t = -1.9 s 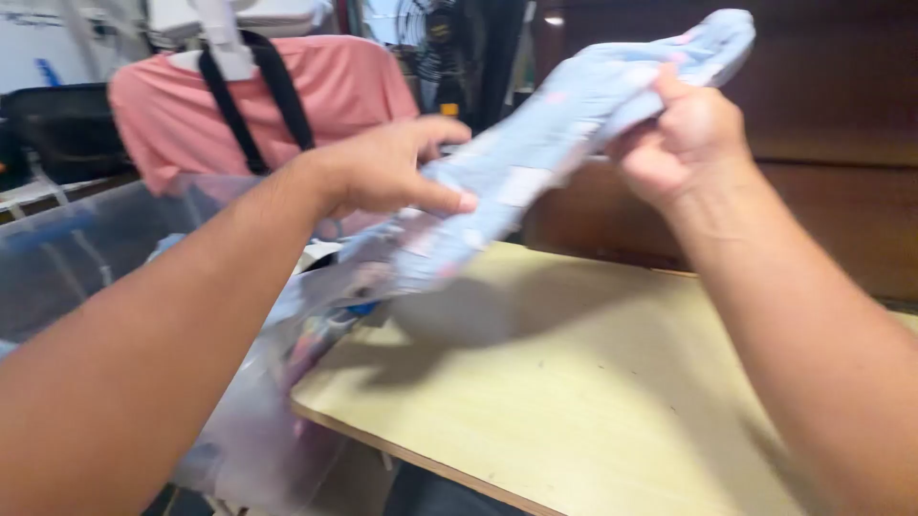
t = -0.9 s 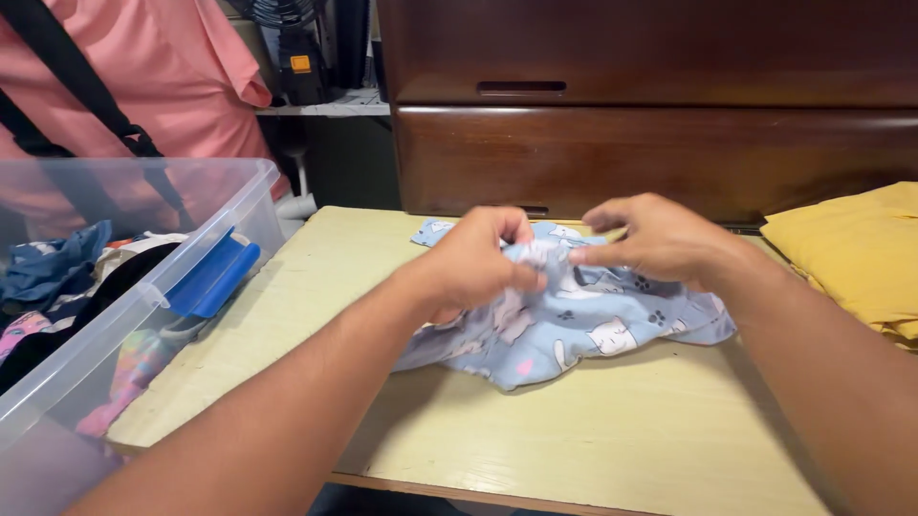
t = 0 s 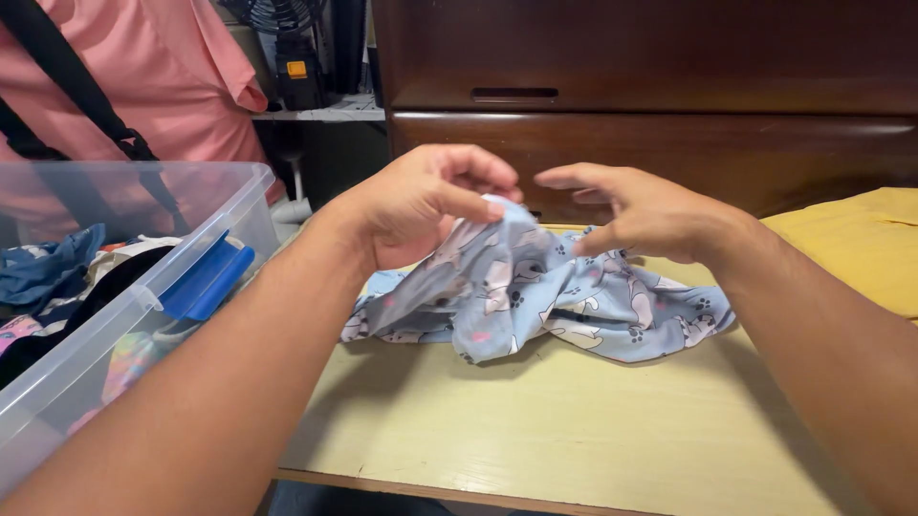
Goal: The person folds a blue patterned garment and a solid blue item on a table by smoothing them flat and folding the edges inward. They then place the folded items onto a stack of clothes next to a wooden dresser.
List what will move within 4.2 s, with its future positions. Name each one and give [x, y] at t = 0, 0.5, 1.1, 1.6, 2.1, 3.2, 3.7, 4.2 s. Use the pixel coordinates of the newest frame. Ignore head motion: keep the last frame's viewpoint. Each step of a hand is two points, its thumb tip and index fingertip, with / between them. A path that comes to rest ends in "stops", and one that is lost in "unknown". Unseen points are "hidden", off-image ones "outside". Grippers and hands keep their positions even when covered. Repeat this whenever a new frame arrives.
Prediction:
light blue cat-print dress: [534, 287] [538, 229] [554, 251] [547, 280] [551, 282] [577, 277] [490, 97] [478, 323]
left hand: [497, 213]/[510, 180] [440, 127]/[458, 94] [401, 141]/[379, 99] [463, 298]/[430, 265] [419, 303]/[416, 274] [389, 292]/[410, 279] [276, 9]/outside [420, 300]/[397, 315]
right hand: [582, 252]/[547, 190] [620, 141]/[595, 142] [596, 149]/[592, 137] [643, 211]/[670, 186] [648, 306]/[664, 285] [686, 121]/[671, 108] [728, 24]/outside [736, 253]/[734, 256]

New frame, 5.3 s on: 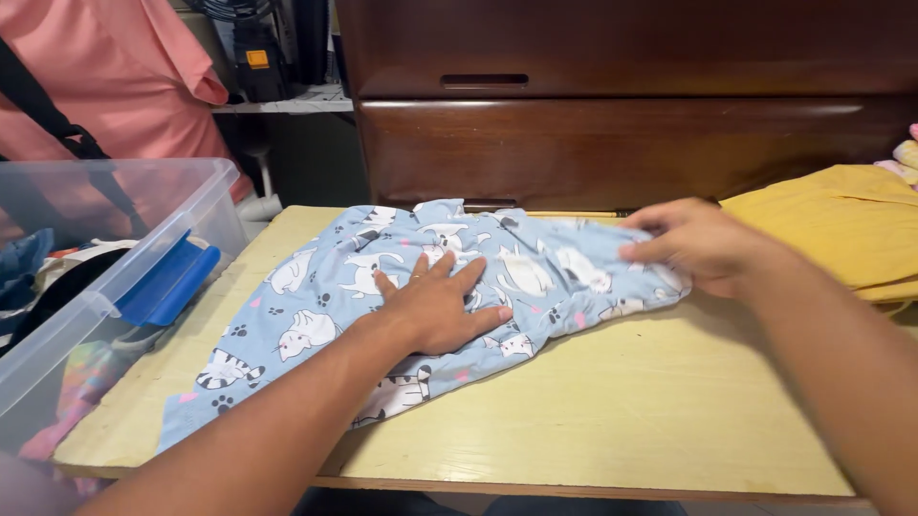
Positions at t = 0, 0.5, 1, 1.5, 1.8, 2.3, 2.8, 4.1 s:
light blue cat-print dress: [430, 301] [467, 312] [476, 331] [490, 358] [493, 355] [498, 349] [503, 344] [506, 324]
left hand: [508, 317]/[481, 264] [503, 320]/[474, 270] [527, 364]/[500, 305] [401, 257]/[380, 238] [354, 194]/[359, 198] [354, 214]/[348, 192] [444, 267]/[422, 238] [488, 279]/[473, 245]
right hand: [624, 253]/[611, 239] [737, 286]/[738, 283] [602, 283]/[608, 253] [594, 260]/[594, 259] [631, 217]/[650, 214] [660, 236]/[658, 221] [667, 225]/[670, 233] [644, 232]/[671, 195]

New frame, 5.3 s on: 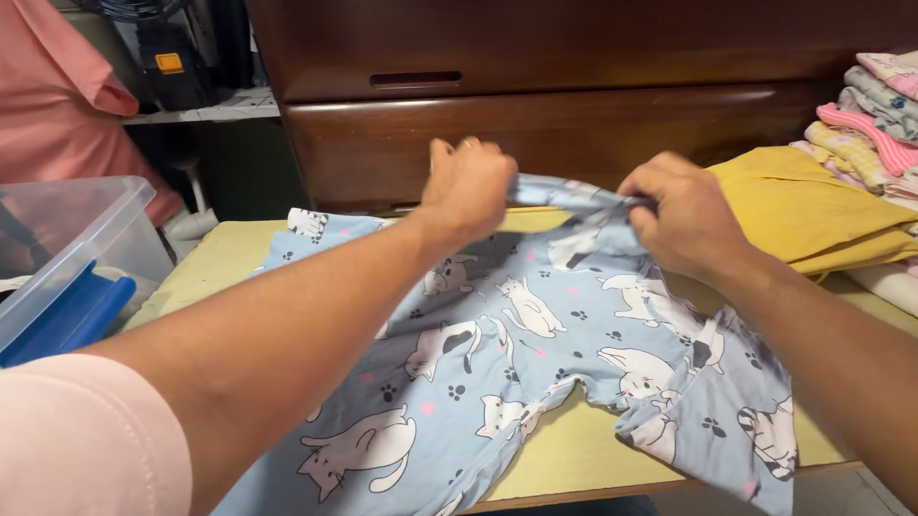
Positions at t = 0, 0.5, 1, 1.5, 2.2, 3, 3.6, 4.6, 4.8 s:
left hand: [483, 193]/[499, 194] [456, 231]/[444, 201] [383, 262]/[407, 263] [390, 220]/[399, 222] [393, 256]/[388, 242] [436, 273]/[429, 248] [406, 342]/[383, 314] [455, 309]/[456, 280] [529, 300]/[527, 276]
right hand: [632, 210]/[623, 195] [634, 248]/[644, 234] [617, 232]/[618, 234] [555, 228]/[557, 232] [546, 243]/[555, 205] [535, 282]/[509, 254] [618, 349]/[586, 313] [738, 356]/[734, 315] [748, 292]/[733, 270]

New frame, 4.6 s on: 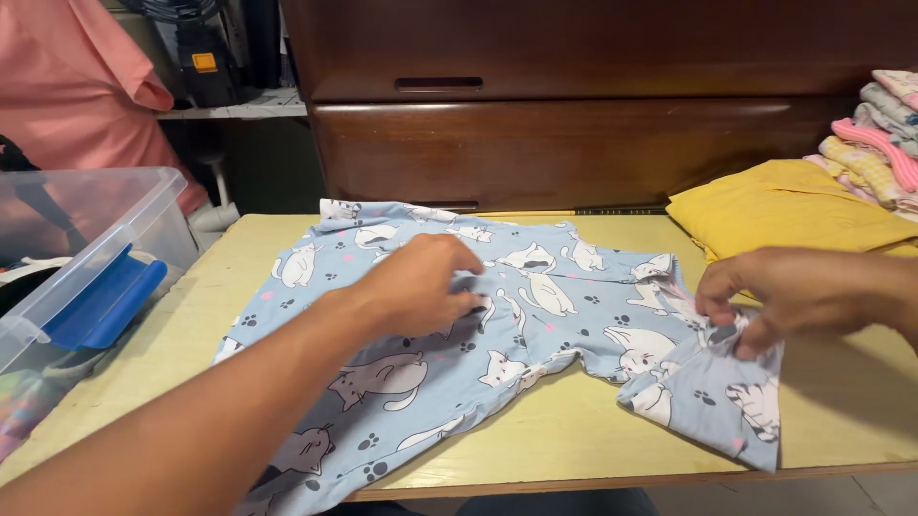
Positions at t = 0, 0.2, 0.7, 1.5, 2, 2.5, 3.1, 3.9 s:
light blue cat-print dress: [480, 322] [481, 329] [478, 315] [461, 329] [454, 328] [456, 330] [456, 336] [485, 326]
left hand: [473, 300]/[474, 273] [545, 292]/[543, 270] [561, 182]/[560, 168] [410, 320]/[407, 286] [382, 310]/[382, 285] [389, 331]/[388, 297] [387, 363]/[409, 309] [424, 410]/[419, 367]
right hand: [748, 357]/[746, 317] [760, 294]/[745, 273] [558, 169]/[548, 107] [632, 322]/[623, 310] [578, 357]/[596, 314] [638, 379]/[620, 363] [565, 365]/[565, 344] [604, 394]/[593, 352]

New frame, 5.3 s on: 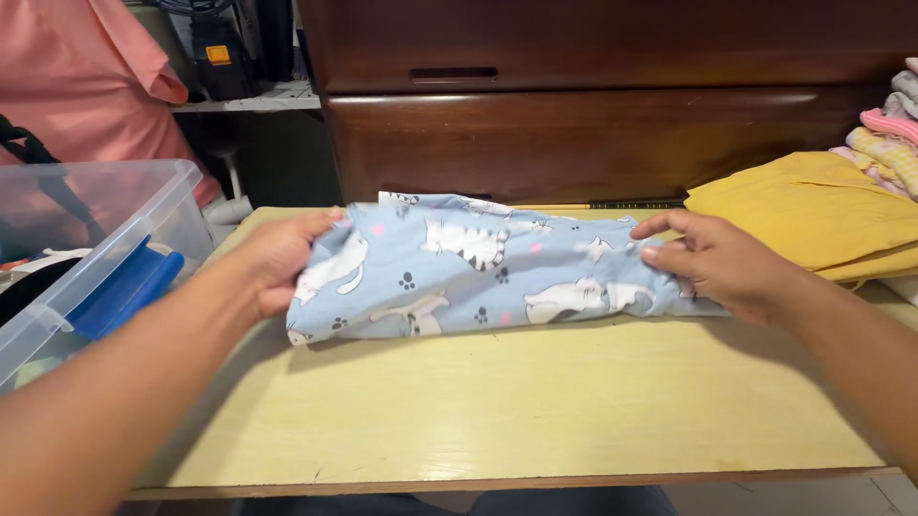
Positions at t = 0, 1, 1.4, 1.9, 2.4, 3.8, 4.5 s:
light blue cat-print dress: [495, 272] [503, 270] [508, 269] [501, 295] [515, 299] [507, 296] [497, 310]
left hand: [346, 212]/[371, 228] [359, 299]/[361, 247] [467, 273]/[463, 230] [465, 303]/[447, 305] [490, 239]/[512, 205] [410, 225]/[406, 210] [334, 329]/[345, 316]
right hand: [645, 255]/[628, 244] [635, 273]/[636, 257] [543, 272]/[528, 250] [552, 286]/[545, 256] [593, 251]/[584, 237] [613, 253]/[626, 235] [646, 284]/[644, 264]

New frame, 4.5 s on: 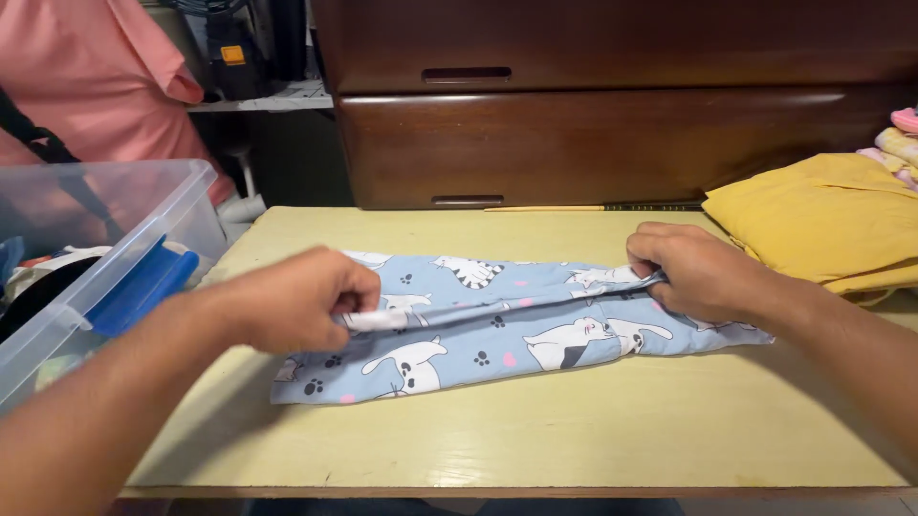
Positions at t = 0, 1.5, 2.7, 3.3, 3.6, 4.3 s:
light blue cat-print dress: [502, 318] [513, 331] [569, 307] [587, 307] [583, 302] [578, 300]
left hand: [341, 337]/[351, 324] [458, 377]/[446, 354] [487, 298]/[470, 351] [526, 272]/[508, 300] [511, 279]/[495, 294] [551, 367]/[557, 313]
right hand: [654, 292]/[652, 272] [544, 291]/[526, 244] [628, 352]/[590, 352] [650, 347]/[671, 346] [650, 358]/[671, 347] [595, 420]/[563, 334]

